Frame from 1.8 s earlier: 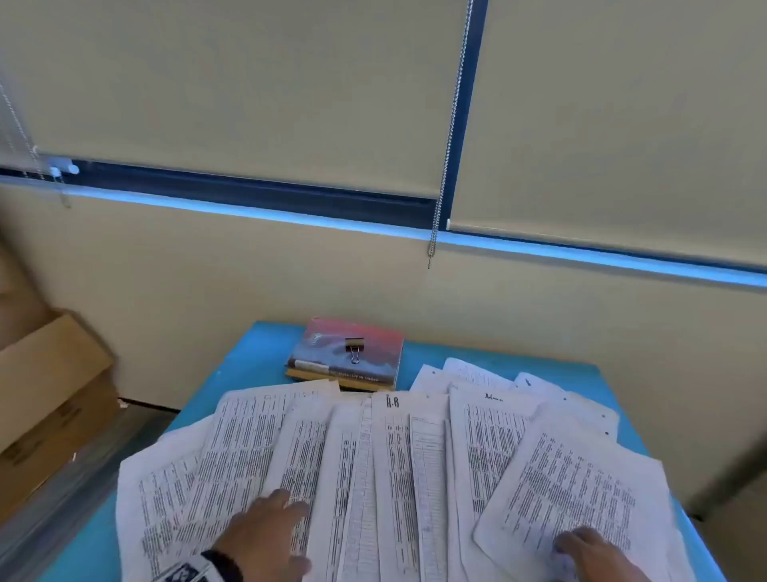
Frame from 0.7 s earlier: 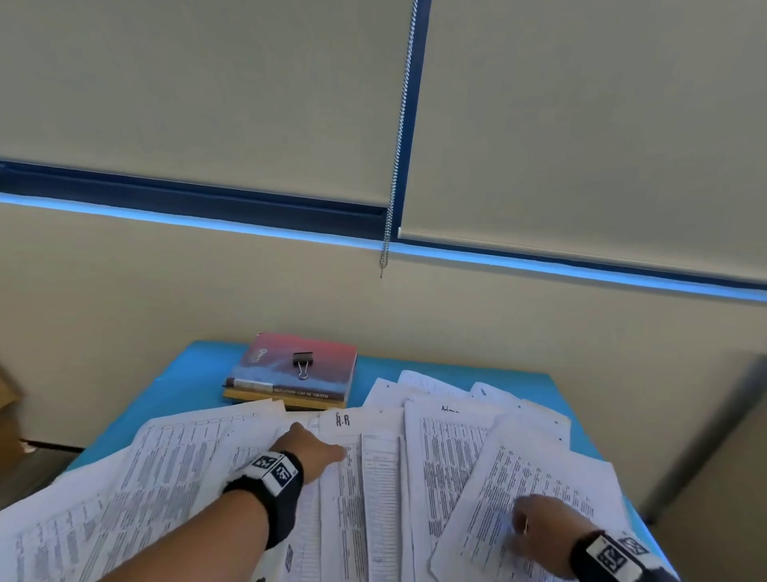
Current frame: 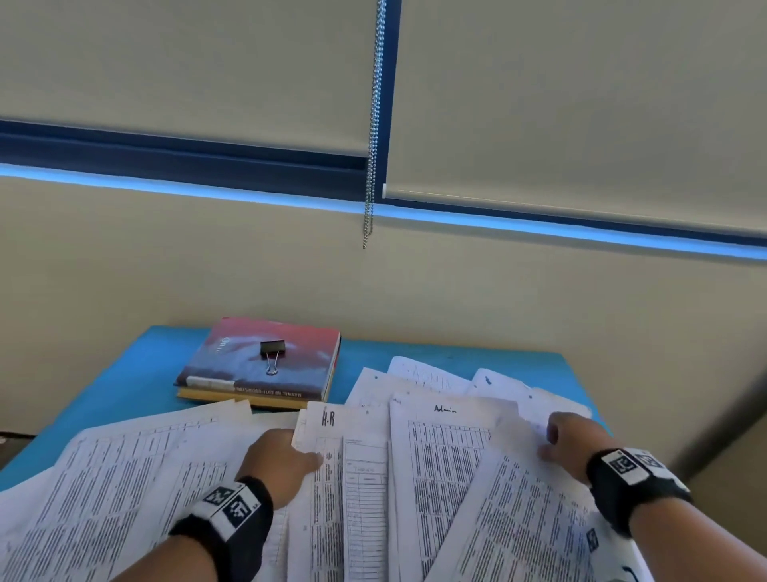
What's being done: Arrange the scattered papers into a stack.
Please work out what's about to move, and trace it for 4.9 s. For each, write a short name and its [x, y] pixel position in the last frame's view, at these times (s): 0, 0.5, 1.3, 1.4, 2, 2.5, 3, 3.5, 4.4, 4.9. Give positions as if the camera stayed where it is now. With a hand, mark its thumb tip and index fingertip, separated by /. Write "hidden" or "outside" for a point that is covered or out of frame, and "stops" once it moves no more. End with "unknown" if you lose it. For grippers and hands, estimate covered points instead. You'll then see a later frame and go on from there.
stack of printed papers: [437, 498] [422, 490] [399, 480] [394, 479] [296, 418] [298, 430] [277, 440] [251, 460] [171, 493] [202, 514]
printed sheets marked HR 18: hidden hidden hidden hidden outside outside hidden hidden [426, 535] [426, 541]
left hand: [323, 455]/[325, 453] [305, 447]/[320, 441] [297, 443]/[310, 430] [283, 435]/[297, 421] [189, 317]/[197, 273] [196, 485]/[180, 436] [125, 502]/[157, 463] [146, 525]/[164, 480] [127, 525]/[130, 493] [136, 537]/[145, 514]
right hand: [541, 453]/[557, 444] [525, 410]/[515, 415] [478, 396]/[473, 397] [480, 399]/[476, 398] [399, 255]/[405, 263] [368, 278]/[384, 282] [358, 419]/[346, 408] [318, 469]/[313, 430] [407, 468]/[398, 445] [407, 489]/[410, 441]

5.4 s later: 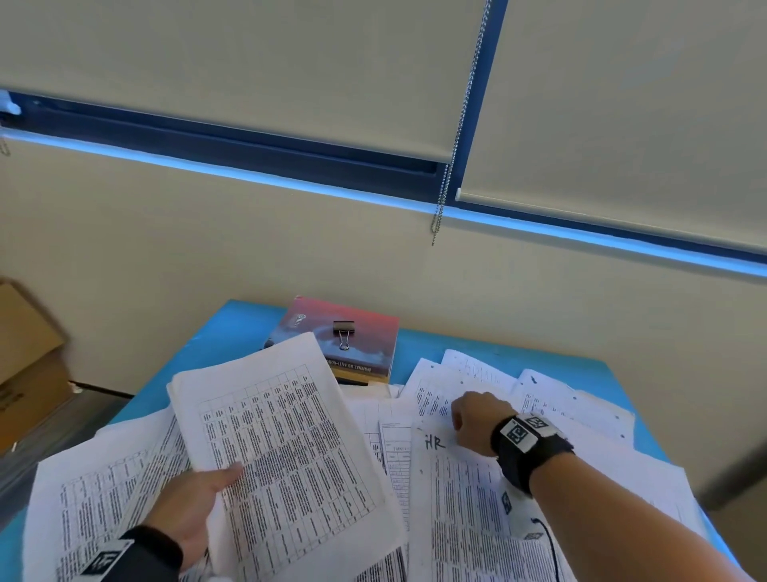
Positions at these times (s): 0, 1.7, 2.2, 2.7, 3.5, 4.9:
stack of printed papers: [285, 466] hidden [277, 420] [297, 352] [401, 394] [358, 389]
printed sheets marked HR 18: [473, 510] [467, 466] [491, 423] [513, 333] [431, 396] hidden
right hand: [467, 429]/[461, 433] [474, 395]/[480, 389] [515, 313]/[519, 320] [591, 191]/[582, 198] [459, 262]/[472, 254] [396, 418]/[385, 397]

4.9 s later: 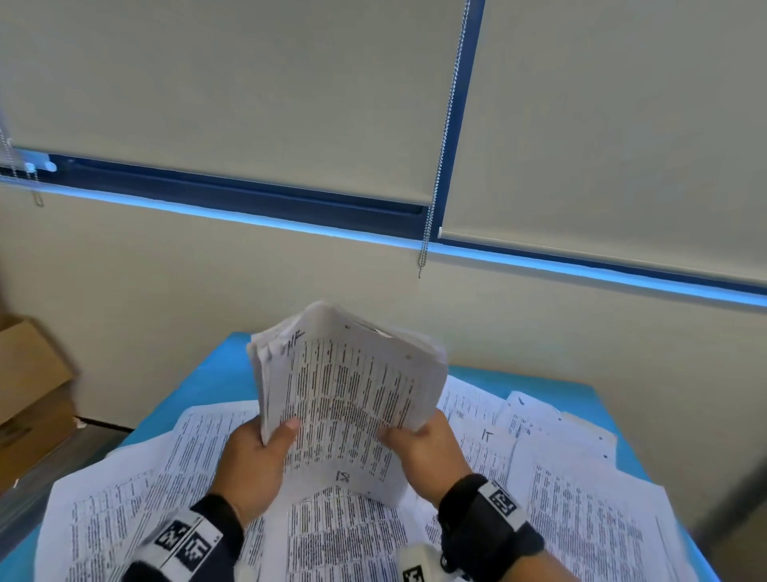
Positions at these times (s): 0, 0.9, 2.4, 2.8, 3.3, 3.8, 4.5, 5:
stack of printed papers: [345, 406] [312, 461] [313, 469] [314, 468] [316, 466] [313, 468] [313, 441] [333, 419]
printed sheets marked HR: [581, 522] [558, 546] [508, 502] [623, 545] [566, 520] [559, 515] [550, 500] [475, 459]
left hand: [297, 416]/[300, 420] [288, 474]/[286, 472] [288, 476]/[291, 474] [288, 476]/[290, 472] [289, 475]/[289, 478] [288, 477]/[284, 473] [283, 446]/[284, 434] [327, 393]/[336, 401]
right hand: [379, 431]/[368, 412] [581, 460]/[574, 458] [525, 403]/[520, 405] [612, 416]/[617, 422] [581, 432]/[582, 438] [541, 429]/[562, 413] [554, 386]/[550, 387] [469, 311]/[456, 311]

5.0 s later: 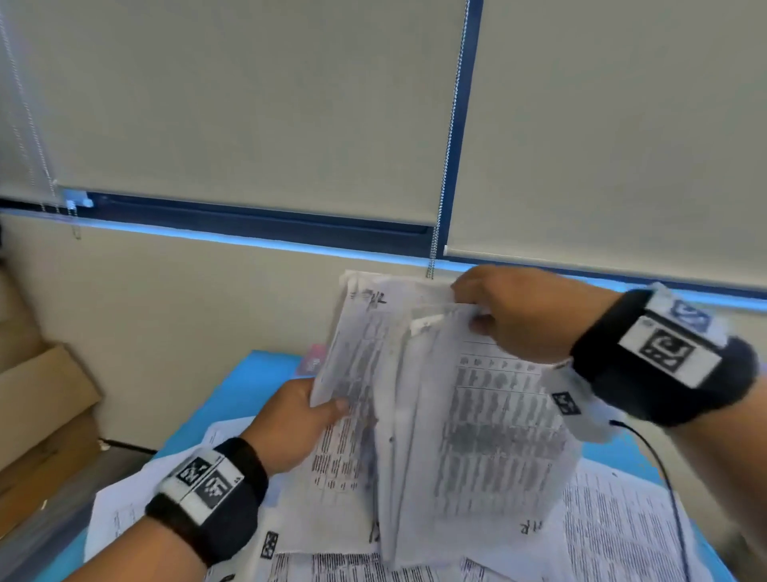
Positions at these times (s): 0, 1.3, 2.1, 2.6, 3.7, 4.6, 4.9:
stack of printed papers: [354, 420] [377, 407] [383, 363] [363, 417] [361, 449] hidden hidden
printed sheets marked HR: [479, 438] [389, 413] hidden hidden hidden hidden hidden
left hand: [347, 397]/[355, 403] [316, 432]/[326, 413] [311, 443]/[309, 427] [266, 404]/[270, 393] [341, 418]/[311, 425] unknown
right hand: [472, 317]/[461, 318] [430, 386]/[428, 376] [435, 377]/[433, 364] [451, 415]/[448, 396] [442, 402]/[448, 402] [474, 427]/[488, 390] [474, 425]/[488, 385]

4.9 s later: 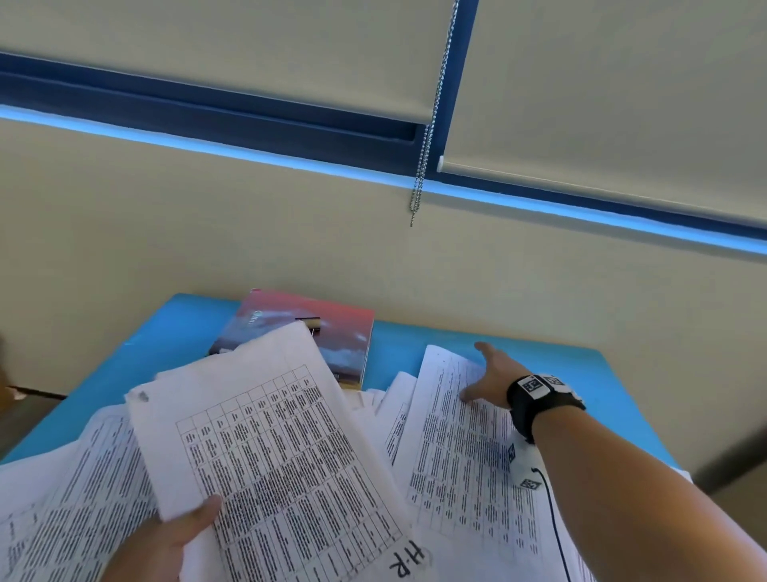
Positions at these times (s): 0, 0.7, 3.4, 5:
stack of printed papers: hidden [281, 482] [281, 474] [374, 443]
printed sheets marked ADMIN: [467, 462] [527, 471] [683, 388] [426, 434]
right hand: [460, 397]/[478, 345] [568, 368]/[562, 373] [667, 254]/[672, 214] [442, 287]/[505, 260]

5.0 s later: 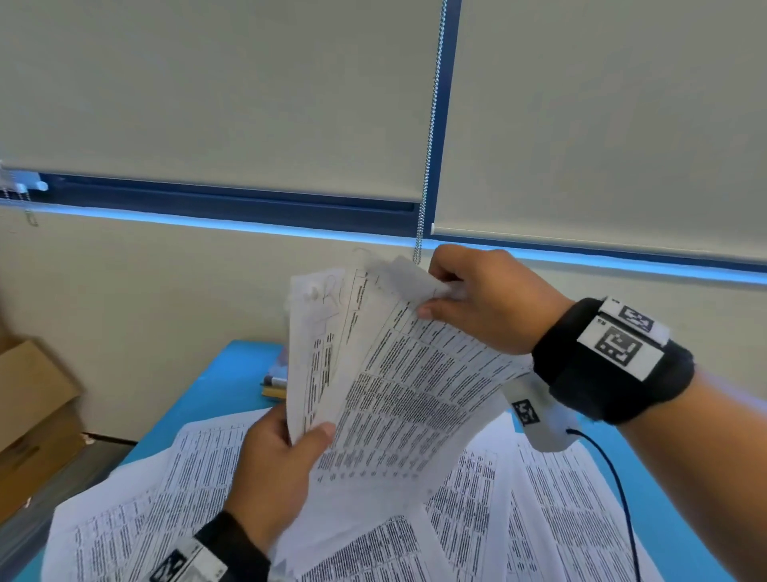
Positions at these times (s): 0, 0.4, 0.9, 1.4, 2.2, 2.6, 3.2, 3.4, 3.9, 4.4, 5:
stack of printed papers: [383, 402] [296, 402] [303, 443] [309, 473] [303, 475] [301, 476] [306, 474] [307, 471] [332, 403] [405, 424] [388, 407]
printed sheets marked ADMIN: [413, 396] [307, 396] hidden hidden hidden hidden hidden hidden hidden hidden hidden
printed sheets marked IT: [461, 510] [461, 510] [449, 477] [448, 478] [491, 484] [466, 480] [476, 487] [493, 483] [499, 360] [423, 434] [394, 412]
left hand: [327, 423]/[334, 406] [235, 420]/[236, 396] unknown
right hand: [415, 309]/[445, 293] [446, 321]/[461, 311] [444, 436]/[460, 408] [453, 436]/[463, 427] [479, 417]/[478, 417] [457, 417]/[452, 411] [452, 424]/[451, 400] [475, 407]/[482, 403] [524, 275]/[516, 271] [429, 299]/[418, 295] [457, 285]/[492, 239]

